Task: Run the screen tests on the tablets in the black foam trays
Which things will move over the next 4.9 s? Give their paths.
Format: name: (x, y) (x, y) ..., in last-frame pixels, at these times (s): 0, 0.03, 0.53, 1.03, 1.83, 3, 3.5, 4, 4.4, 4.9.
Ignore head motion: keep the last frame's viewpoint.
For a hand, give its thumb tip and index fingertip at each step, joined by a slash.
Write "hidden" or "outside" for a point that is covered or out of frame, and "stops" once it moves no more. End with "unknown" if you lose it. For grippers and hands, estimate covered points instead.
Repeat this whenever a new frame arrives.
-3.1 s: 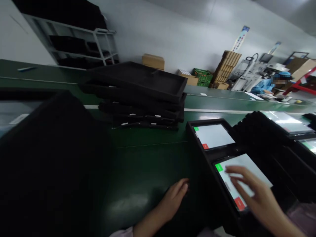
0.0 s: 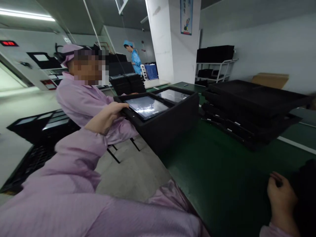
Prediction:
black foam tray with two labeled tablets: (160, 103) (158, 102) (184, 133) (220, 176) (226, 150) stops

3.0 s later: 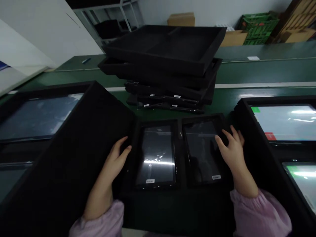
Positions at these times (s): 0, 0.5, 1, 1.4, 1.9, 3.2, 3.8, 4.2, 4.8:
left hand: (131, 143)/(129, 136) (147, 155)/(140, 143) (155, 150)/(145, 132) (147, 135)/(145, 131) (146, 148)/(143, 138) (159, 165)/(138, 148) (147, 165)/(139, 151) (152, 175)/(140, 150) (151, 174)/(139, 151)
right hand: (216, 135)/(219, 131) (233, 150)/(235, 150) (235, 152)/(237, 153) (222, 153)/(220, 148) (232, 168)/(245, 164) (228, 174)/(218, 166) (213, 182)/(206, 179) (219, 179)/(211, 178) (213, 177)/(208, 177)

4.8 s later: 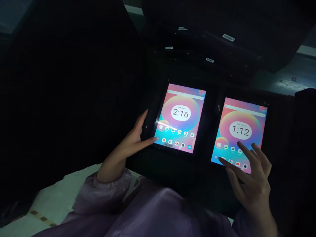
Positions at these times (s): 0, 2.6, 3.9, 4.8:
left hand: (157, 136)/(148, 107) (250, 233)/outside (216, 230)/(216, 222) (160, 98)/(160, 90)
right hand: (226, 164)/(220, 161) (251, 141)/(246, 139) (262, 138)/(256, 131) (200, 133)/(196, 131)

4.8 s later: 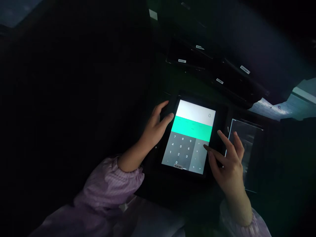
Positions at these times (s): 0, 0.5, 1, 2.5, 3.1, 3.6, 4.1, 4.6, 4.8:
left hand: (172, 113)/(169, 103) (173, 120)/(169, 102) (169, 126)/(169, 101) (175, 132)/(170, 102) stops
right hand: (210, 152)/(204, 149) (204, 142)/(199, 134) (205, 141)/(200, 135) (211, 147)/(205, 152) (210, 147)/(206, 154) (201, 149)/(196, 148) (205, 140)/(200, 135) (209, 140)/(204, 137) (210, 142)/(202, 140)

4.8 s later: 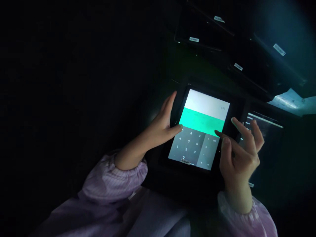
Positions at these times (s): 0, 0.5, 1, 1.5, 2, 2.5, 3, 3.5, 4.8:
left hand: (182, 126)/(178, 90) (182, 130)/(178, 91) (182, 127)/(178, 91) (183, 124)/(179, 91) (179, 104)/(178, 91) (182, 105)/(178, 84) (180, 100)/(177, 83) (178, 102)/(176, 83) (182, 98)/(177, 77)
right hand: (223, 138)/(213, 135) (203, 142)/(195, 135) (213, 137)/(207, 128) (221, 135)/(213, 129) (274, 147)/(274, 139) (253, 145)/(251, 135) (294, 157)/(290, 142) (245, 153)/(234, 142) unknown

